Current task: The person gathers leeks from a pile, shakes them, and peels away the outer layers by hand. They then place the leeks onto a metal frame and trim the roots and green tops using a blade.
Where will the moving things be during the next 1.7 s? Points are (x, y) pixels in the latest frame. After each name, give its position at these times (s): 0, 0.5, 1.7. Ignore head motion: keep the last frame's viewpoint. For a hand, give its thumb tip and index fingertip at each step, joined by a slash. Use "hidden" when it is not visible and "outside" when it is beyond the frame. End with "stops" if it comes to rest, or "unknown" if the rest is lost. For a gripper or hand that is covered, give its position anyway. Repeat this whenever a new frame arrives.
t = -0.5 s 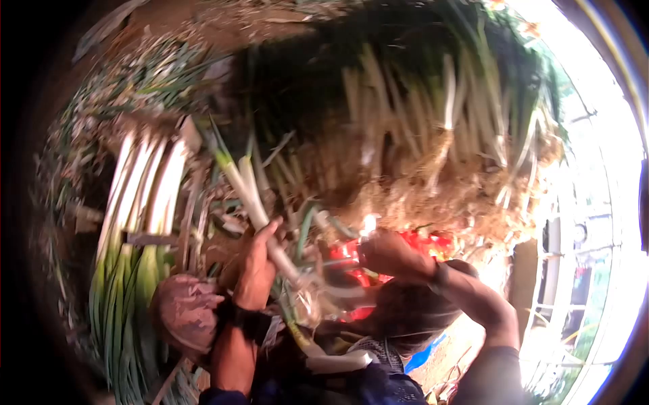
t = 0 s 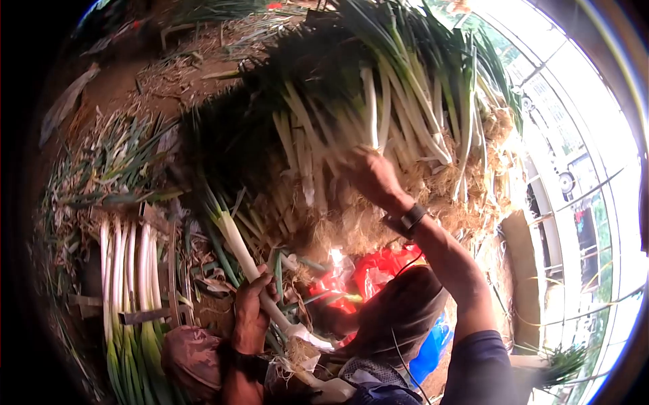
partly peeled leek: (243, 258) (259, 257) (271, 262)
unpeeled leek with roots: (467, 113) (477, 109) (501, 105)
left hand: (266, 273)/(263, 265) (279, 274)/(275, 267) (291, 277)/(285, 270)
right hand: (340, 165)/(339, 154) (463, 149)/(464, 152) (475, 135)/(477, 135)

